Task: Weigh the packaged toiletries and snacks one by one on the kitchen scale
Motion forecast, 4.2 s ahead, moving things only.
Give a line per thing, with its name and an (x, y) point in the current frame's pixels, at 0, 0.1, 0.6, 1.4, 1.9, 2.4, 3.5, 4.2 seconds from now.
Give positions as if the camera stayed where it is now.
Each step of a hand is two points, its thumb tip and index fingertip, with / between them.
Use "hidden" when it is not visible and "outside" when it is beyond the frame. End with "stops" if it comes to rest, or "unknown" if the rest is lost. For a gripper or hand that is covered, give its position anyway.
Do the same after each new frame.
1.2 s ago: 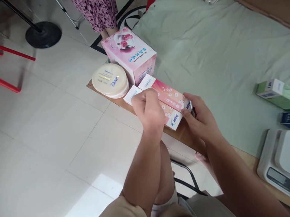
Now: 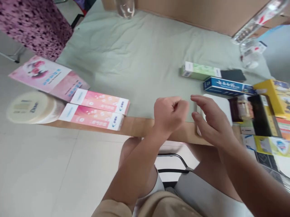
green toothpaste box: (201, 72) (201, 72) (196, 72) (221, 105) (223, 106) (230, 109) (121, 88) (108, 88)
left hand: (181, 105)/(169, 112) (192, 98)/(182, 105) (204, 89)/(203, 94) (205, 101)/(200, 105) (200, 98)/(192, 99) (210, 97)/(200, 101) (117, 103)/(113, 105) (118, 91)/(113, 103)
right hand: (192, 113)/(188, 100) (207, 107)/(203, 93) (195, 75)/(196, 66) (226, 118)/(223, 101) (237, 122)/(245, 114) (241, 129)/(257, 120) (131, 96)/(133, 87) (145, 97)/(144, 92)

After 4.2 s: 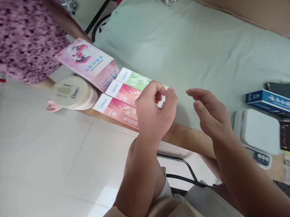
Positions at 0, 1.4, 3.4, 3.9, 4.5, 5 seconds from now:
blue Yunnan Baiyao toothpaste box: (273, 102) (283, 93) (289, 130) outside outside (186, 68)
left hand: (169, 90)/(164, 102) (267, 96)/(281, 87) unknown
right hand: (193, 100)/(187, 93) outside outside outside (277, 144)/outside (201, 88)/(202, 71)

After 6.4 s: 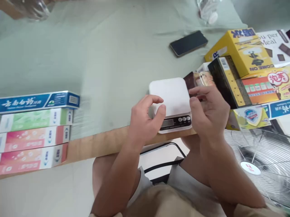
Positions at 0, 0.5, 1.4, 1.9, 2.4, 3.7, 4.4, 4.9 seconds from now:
brown cocoa snack packet: (190, 81) (190, 81) (202, 79) (174, 104) (171, 102) (147, 100) (156, 103) (147, 100)
clear-wrapped pastry snack: (204, 80) (204, 80) (204, 80) (204, 80) (204, 80) (202, 85) (171, 93) (168, 99)
left hand: (162, 105)/(164, 106) (190, 103)/(193, 102) (180, 104)/(181, 105) (152, 102)/(151, 102) (159, 106)/(157, 104) (173, 101)/(170, 96) (169, 103)/(161, 92) (162, 102)/(159, 94)
right hand: (191, 100)/(186, 95) (189, 106)/(193, 95) (197, 110)/(198, 97) (187, 122)/(183, 127) (174, 115)/(175, 107) (192, 98)/(196, 84) (182, 99)/(176, 93) (175, 109)/(176, 97)

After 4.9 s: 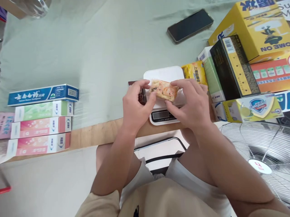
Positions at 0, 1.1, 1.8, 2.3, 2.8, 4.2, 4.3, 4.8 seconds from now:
clear-wrapped pastry snack: (164, 90) (142, 112) (133, 115) stops
yellow soap packet: (195, 73) (195, 73) (196, 75) (194, 72) (165, 88) (133, 92) (133, 92) (135, 90)
left hand: (153, 93)/(150, 84) (149, 104)/(151, 106) (184, 101)/(186, 103) (168, 102)/(170, 102) (155, 98)/(155, 96) (128, 96)/(127, 91) (128, 96)/(128, 90) (124, 88)/(121, 87)
right hand: (167, 100)/(167, 87) (184, 91)/(183, 78) (182, 88)/(181, 88) (184, 97)/(179, 85) (168, 106)/(169, 87) (167, 103)/(162, 94) stops

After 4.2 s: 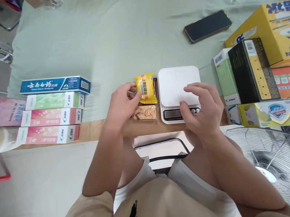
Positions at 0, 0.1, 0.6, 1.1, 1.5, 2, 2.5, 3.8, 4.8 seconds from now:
yellow Safeguard soap box: (271, 113) (271, 113) (271, 113) (271, 113) (276, 110) (221, 83) (190, 88) (129, 85) (131, 90)
white and blue Safeguard soap box: hidden hidden hidden hidden hidden (251, 112) (251, 112) (251, 112) (239, 109)
left hand: (141, 92)/(140, 87) (141, 91)/(141, 86) (139, 82)/(136, 81) (256, 124)/(258, 120) (269, 141)/(262, 115) (217, 107)/(204, 90) (180, 104)/(176, 81) (124, 96)/(124, 87) (222, 130)/(231, 134)
right hand: (183, 101)/(182, 91) (183, 101)/(182, 91) (184, 101)/(182, 92) outside (268, 131)/(288, 113) (222, 114)/(226, 93) (205, 109)/(214, 89) (170, 111)/(171, 95) (235, 119)/(243, 108)

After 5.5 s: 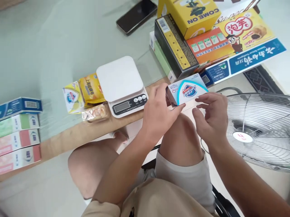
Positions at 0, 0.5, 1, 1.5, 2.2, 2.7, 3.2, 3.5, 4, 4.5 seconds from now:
clear-wrapped pastry snack: (96, 113) (96, 113) (96, 113) (96, 113) (96, 113) (100, 118) (101, 116) (100, 115) (99, 110) (99, 110)
white and blue Safeguard soap box: (188, 90) (125, 75) (134, 77) (35, 120) (68, 133) (79, 127) (79, 125) (78, 125) (71, 124) (71, 124)
left hand: (181, 105)/(170, 88) (120, 95)/(100, 89) (123, 96)/(107, 77) (40, 146)/(7, 129) (56, 148)/(55, 129) (71, 140)/(63, 123) (74, 137)/(64, 122) (75, 137)/(63, 121) (65, 155)/(59, 148) (239, 98)/(217, 84)
right hand: (192, 111)/(196, 100) (127, 90)/(127, 75) (134, 87)/(133, 70) (118, 106)/(107, 86) (111, 115)/(104, 108) (107, 121)/(102, 118) (110, 117)/(104, 115) (111, 118)/(103, 114) (112, 115)/(102, 110) (268, 61)/(286, 50)

